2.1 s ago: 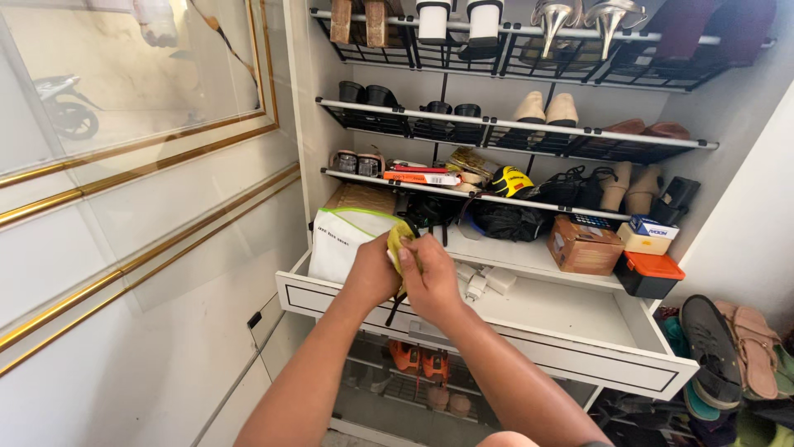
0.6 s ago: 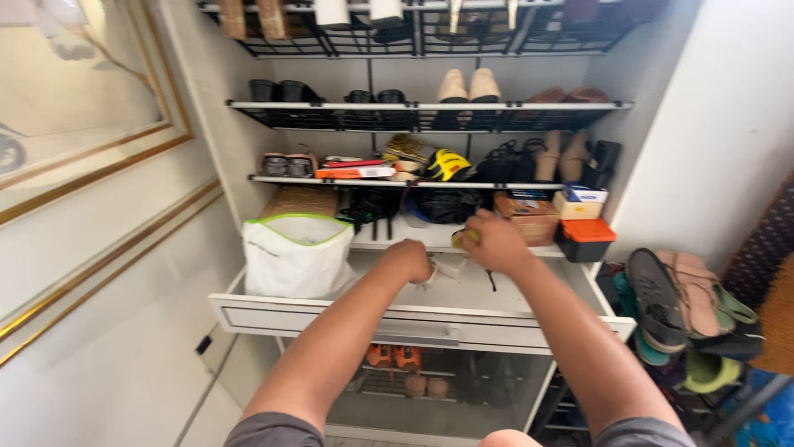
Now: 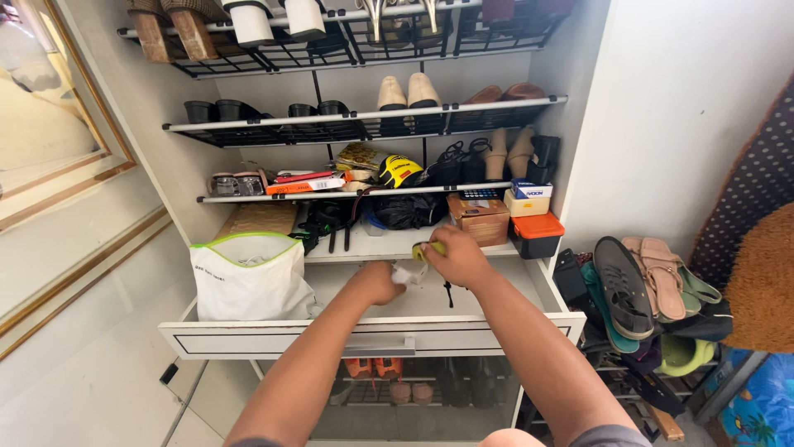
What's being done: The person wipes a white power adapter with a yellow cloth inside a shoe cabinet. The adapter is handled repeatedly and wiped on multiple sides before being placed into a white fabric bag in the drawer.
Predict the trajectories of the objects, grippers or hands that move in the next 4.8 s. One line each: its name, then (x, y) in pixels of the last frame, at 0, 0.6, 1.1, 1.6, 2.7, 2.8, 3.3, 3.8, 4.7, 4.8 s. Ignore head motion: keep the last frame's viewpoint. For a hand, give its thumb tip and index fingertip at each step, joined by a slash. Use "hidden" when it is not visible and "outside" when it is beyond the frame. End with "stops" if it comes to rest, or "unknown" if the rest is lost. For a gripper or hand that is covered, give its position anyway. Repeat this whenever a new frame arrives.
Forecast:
yellow cloth with black trim: (431, 252) (383, 277) (373, 298) (407, 298) (382, 297) (401, 282) (397, 281) (435, 295) (393, 309) (384, 310)
white power adapter: (401, 276) (365, 306) (356, 319) (390, 285) (388, 307) (388, 309) (395, 307) (374, 301) (368, 306) (366, 299)
left hand: (401, 289)/(391, 276) (385, 301)/(381, 274) (382, 320)/(377, 294) (385, 290)/(395, 277) (375, 303)/(389, 281) (379, 307)/(398, 289) (384, 298)/(399, 297) (359, 286)/(369, 295) (360, 291)/(368, 302) (354, 290)/(363, 302)
right hand: (423, 248)/(430, 245) (379, 301)/(377, 295) (372, 323)/(369, 303) (402, 302)/(410, 305) (380, 326)/(378, 308) (403, 297)/(399, 298) (419, 282)/(408, 265) (455, 286)/(446, 280) (395, 315)/(400, 320) (380, 322)/(391, 323)

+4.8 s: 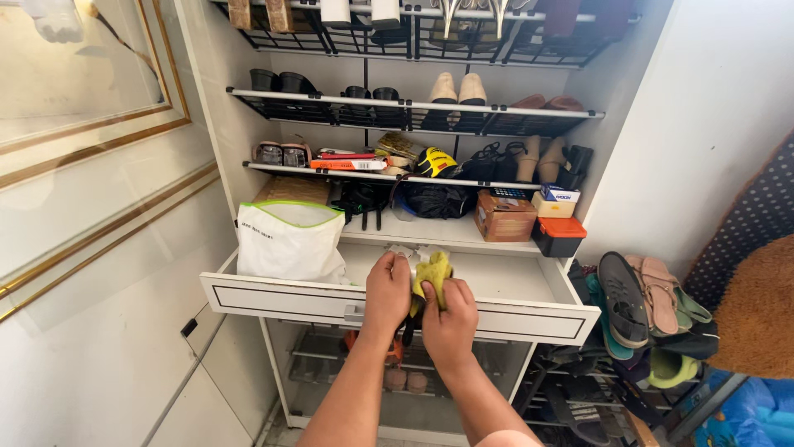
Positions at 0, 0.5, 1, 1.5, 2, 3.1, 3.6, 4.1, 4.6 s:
yellow cloth with black trim: (432, 274) (430, 263) (432, 262) (434, 260) (433, 263) (452, 267) (425, 243) (454, 273) (419, 272)
left hand: (402, 256)/(405, 269) (398, 248)/(399, 256) (413, 250)/(410, 257) (414, 240)/(411, 254) (405, 244)/(407, 255) (439, 264)/(427, 260) (422, 257)/(425, 248) (418, 255)/(420, 250) (402, 263)/(413, 279)
right hand: (427, 284)/(436, 287) (421, 279)/(429, 283) (436, 265)/(428, 265) (442, 256)/(438, 254) (431, 270)/(436, 274) (449, 269)/(449, 271) (435, 260)/(429, 245) (463, 268)/(457, 265) (420, 253)/(419, 266)

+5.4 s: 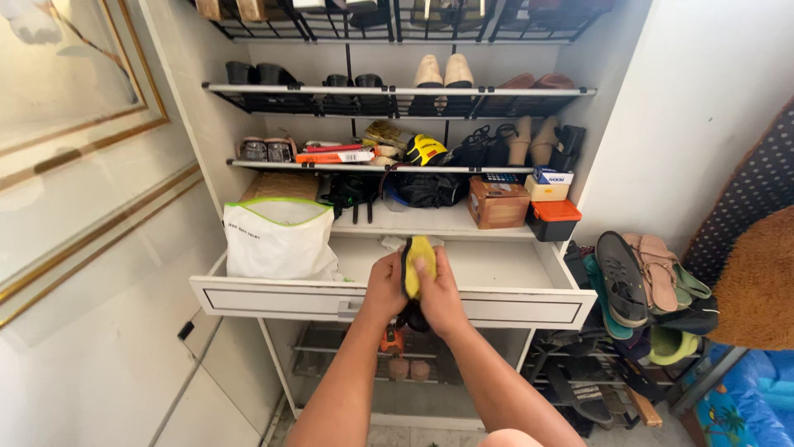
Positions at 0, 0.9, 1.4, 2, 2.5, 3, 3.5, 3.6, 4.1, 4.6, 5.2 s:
yellow cloth with black trim: (418, 263) (436, 267) (434, 311) (429, 305) (437, 273) (412, 250) (423, 239) (402, 243) (365, 247) (356, 243) (344, 247)
left hand: (408, 257)/(416, 266) (451, 266)/(428, 286) (448, 257)/(425, 277) (425, 245)/(414, 273) (394, 236)/(404, 269) (407, 258)/(409, 266) (398, 255)/(402, 260) (384, 253)/(390, 253) (358, 268)/(355, 274) (345, 253)/(347, 269) (323, 238)/(350, 236)
right hand: (418, 259)/(415, 259) (435, 259)/(429, 266) (443, 253)/(429, 264) (438, 253)/(421, 258) (464, 232)/(459, 233) (425, 241)/(417, 243) (440, 241)/(416, 238) (420, 243)/(414, 234) (379, 240)/(363, 254) (365, 240)/(349, 253) (346, 258)/(347, 252)

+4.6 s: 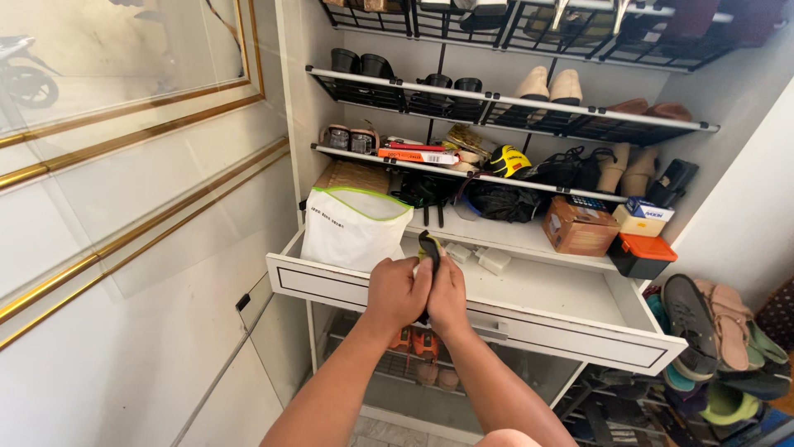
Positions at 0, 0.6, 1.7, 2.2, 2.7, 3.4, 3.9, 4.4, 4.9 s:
yellow cloth with black trim: (429, 252) (421, 255) (424, 252) (483, 242) (524, 201) (507, 247) (526, 222) (515, 212) (501, 209)
white power adapter: (458, 252) (458, 252) (458, 252) (458, 252) (458, 252) (476, 239) (490, 228) (495, 222) (500, 216)
left hand: (426, 263)/(422, 279) (400, 243)/(425, 244) (401, 237)/(414, 234) (374, 193)/(379, 164) (434, 184)/(430, 161) (443, 279)/(450, 264) (495, 242)/(486, 219) (508, 244)/(515, 209) (478, 201)/(502, 196)
right hand: (440, 250)/(419, 261) (423, 268)/(421, 260) (416, 266)/(411, 256) (482, 230)/(477, 223) (535, 208)/(537, 197) (510, 247)/(516, 243) (540, 221)/(541, 210) (514, 218)/(515, 205) (494, 220)/(507, 198)

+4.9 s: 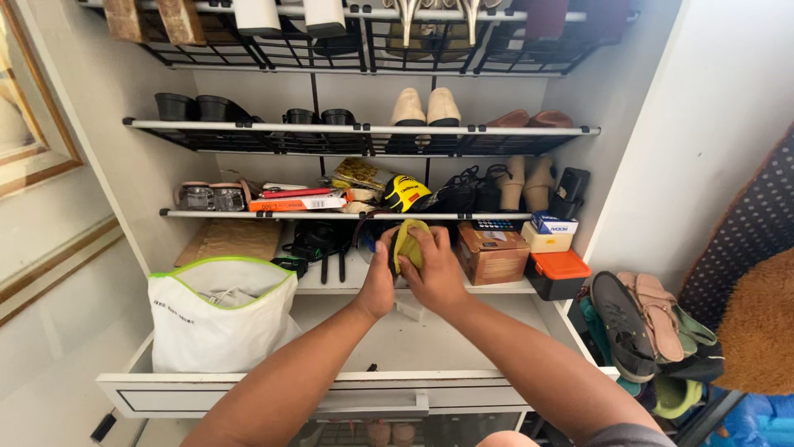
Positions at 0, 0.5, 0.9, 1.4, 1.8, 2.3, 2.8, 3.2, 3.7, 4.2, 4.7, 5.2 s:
yellow cloth with black trim: (409, 245) (417, 245) (424, 246) (432, 240) (434, 258) (412, 287) (415, 285) (419, 241) (414, 245) (407, 252) (414, 248) (414, 249)
white power adapter: (403, 259) (407, 252) (413, 254) (419, 257) (422, 260) (401, 250) (398, 247) (399, 247) (400, 248) (408, 238) (399, 237) (390, 236)
left hand: (378, 242)/(408, 228) (404, 260)/(406, 233) (417, 266)/(417, 248) (417, 270)/(419, 248) (429, 268)/(424, 258) (386, 232)/(397, 244) (384, 228)/(401, 244) (398, 243)/(417, 239) (394, 239)/(418, 235) (390, 234)/(421, 234) (397, 240)/(418, 240) (390, 236)/(414, 238)
right hand: (404, 259)/(413, 231) (418, 243)/(420, 238) (422, 244)/(430, 238) (431, 232)/(433, 246) (440, 233)/(436, 247) (419, 255)/(418, 262) (417, 254)/(420, 257) (408, 263)/(417, 246) (407, 261)/(412, 252) (401, 266)/(404, 251) (410, 261)/(418, 245) (409, 265)/(416, 248)

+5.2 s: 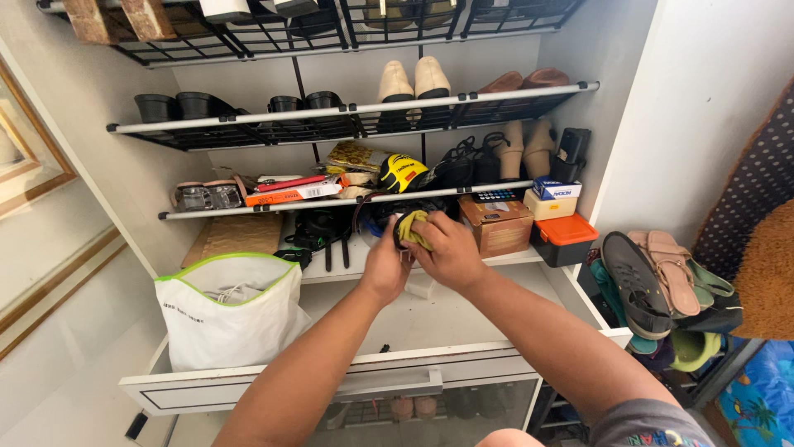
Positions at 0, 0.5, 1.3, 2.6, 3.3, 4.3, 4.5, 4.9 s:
yellow cloth with black trim: (412, 230) (401, 245) (423, 239) (421, 230) (428, 252) (400, 240) (405, 251) (405, 244)
white power adapter: (387, 218) (378, 218) (394, 226) (395, 226) (411, 250) hidden hidden (388, 236)
left hand: (388, 218)/(413, 218) (368, 210)/(381, 204) (399, 218)/(396, 224) (400, 215)/(394, 223) (395, 223)/(404, 234) (379, 216)/(389, 232) (379, 218)/(392, 232) (372, 212)/(388, 229)
right hand: (408, 246)/(413, 228) (400, 261)/(400, 243) (412, 226)/(418, 219) (419, 244)/(413, 232) (423, 220)/(421, 235) (397, 253)/(399, 229) (397, 257)/(403, 247) (395, 252)/(409, 226)

